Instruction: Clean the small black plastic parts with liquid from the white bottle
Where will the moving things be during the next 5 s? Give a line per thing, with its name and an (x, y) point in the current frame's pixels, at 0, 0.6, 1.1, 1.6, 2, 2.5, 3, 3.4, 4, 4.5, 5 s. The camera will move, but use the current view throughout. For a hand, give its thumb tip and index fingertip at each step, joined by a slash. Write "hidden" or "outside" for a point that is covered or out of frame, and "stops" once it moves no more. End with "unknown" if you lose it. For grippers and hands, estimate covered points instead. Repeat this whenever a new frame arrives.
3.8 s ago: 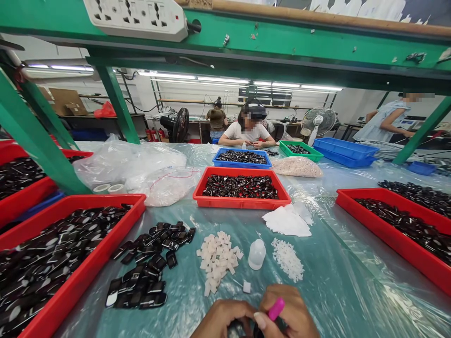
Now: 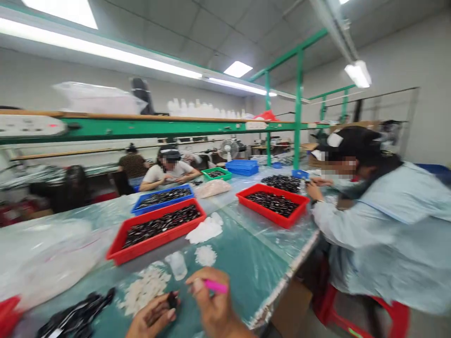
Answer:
small black plastic shell: (172, 300) (176, 331) (177, 333) (175, 334) (176, 333) (176, 324) (161, 308) (140, 304) (149, 308) (158, 312) (160, 315)
pink-handled pick tool: (211, 285) (185, 274) (180, 295) (177, 302) (176, 302) (206, 253) (210, 246) (201, 249) stops
small white square insert: (178, 310) (178, 310) (178, 310) (178, 310) (178, 310) (178, 310) (178, 310) (178, 310) (174, 299) (171, 299) (170, 302)
left hand: (174, 314)/(175, 301) outside/(186, 322) outside/(187, 323) outside/(186, 324) outside/(185, 326) (176, 334)/(185, 318) (161, 313)/(173, 309) (143, 303)/(156, 301) (150, 305)/(164, 311) (158, 309)/(172, 314) (162, 313)/(172, 312)
right hand: (197, 279)/(183, 287) (175, 282)/(180, 303) (171, 302)/(176, 318) (166, 309)/(174, 324) (166, 309)/(173, 324) (197, 256)/(193, 267) (216, 239)/(207, 238) (180, 303)/(174, 308) (171, 301)/(171, 304) (171, 302)/(167, 298) (172, 303)/(161, 299)

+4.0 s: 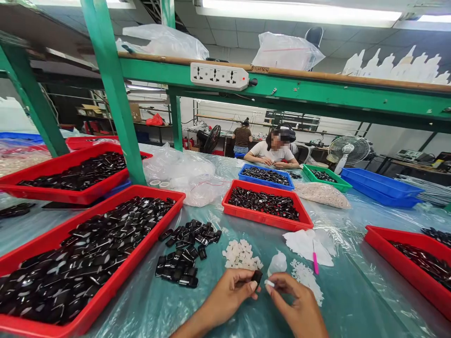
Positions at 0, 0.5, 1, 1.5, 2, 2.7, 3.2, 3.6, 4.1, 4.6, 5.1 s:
small black plastic shell: (256, 279) (262, 291) (261, 293) (263, 292) (265, 299) (260, 286) (261, 290) (262, 293) (262, 294) stops
small white square insert: (269, 284) (269, 283) (269, 287) (267, 288) (269, 296) (263, 284) (267, 288) hidden hidden hidden hidden
translucent white squeeze bottle: (278, 264) (278, 264) (278, 264) (278, 264) (278, 264) (300, 273) (297, 282) (296, 286) (299, 288) stops
left hand: (263, 283)/(266, 294) (270, 296)/(272, 305) (268, 298)/(269, 300) (270, 298)/(277, 305) (270, 313)/(270, 299) (264, 298)/(261, 282) (265, 303)/(265, 289) (268, 306)/(268, 293) (267, 307)/(269, 295) (266, 309)/(270, 294) (267, 314)/(266, 296)
right hand: (269, 284)/(266, 285) (271, 289)/(267, 279) (273, 292)/(265, 278) (271, 294)/(266, 294) (279, 272)/(285, 255) (308, 270)/(301, 282) (305, 270)/(292, 272) (300, 275)/(294, 276) (302, 280)/(297, 279) stops

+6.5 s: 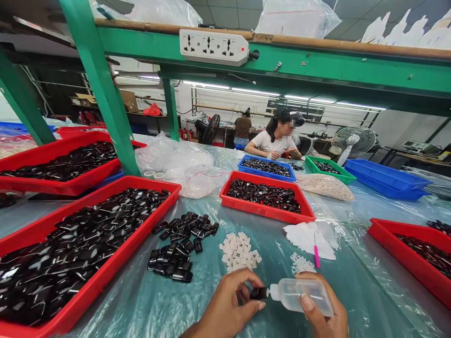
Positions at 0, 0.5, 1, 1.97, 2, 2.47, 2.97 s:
small black plastic shell: (259, 293) (259, 293) (259, 293) (268, 320) (269, 320) (269, 316) hidden
translucent white squeeze bottle: (302, 296) (302, 295) (302, 296) (280, 262) stops
left hand: (263, 305)/(263, 293) (262, 305)/(263, 293) (264, 305)/(263, 293) outside/(275, 320) (282, 337)/(274, 319) (275, 332)/(273, 316) (273, 330)/(274, 311)
right hand: (304, 289)/(299, 281) (304, 288)/(299, 280) (303, 290)/(299, 283) (313, 251)/(310, 236) (322, 249)/(315, 234) (294, 238)/(287, 224) (287, 233)/(287, 231)

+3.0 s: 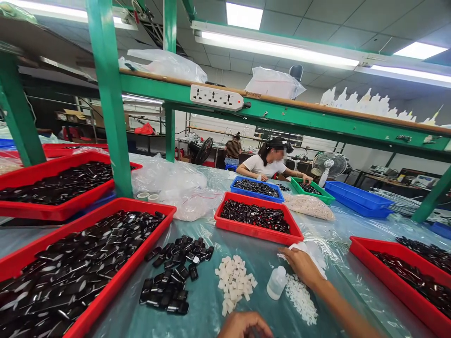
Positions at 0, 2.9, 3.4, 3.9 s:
small black plastic shell: hidden (264, 318) (261, 318) (258, 293)
left hand: outside (273, 328)/(272, 326) (266, 326)/(270, 320) (263, 296)/(263, 298)

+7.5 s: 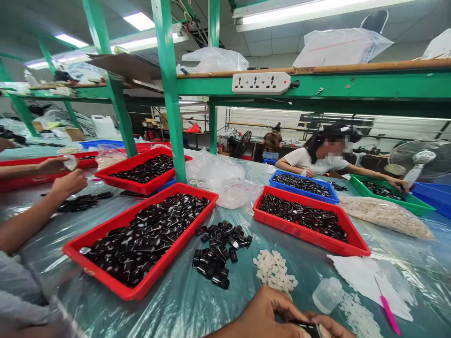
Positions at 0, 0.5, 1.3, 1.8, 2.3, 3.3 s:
small black plastic shell: (307, 329) (280, 274) hidden hidden hidden hidden
pink-handled pick tool: (387, 309) (387, 309) (387, 309) (392, 300) (384, 290) hidden
white wiping cloth: (366, 283) (366, 283) (366, 283) (365, 264) (380, 266) (407, 275)
left hand: outside/(315, 330) (285, 282)/(289, 274) (298, 236)/(297, 231) (345, 254)/(337, 247) (363, 241)/(364, 241) (433, 330)/outside

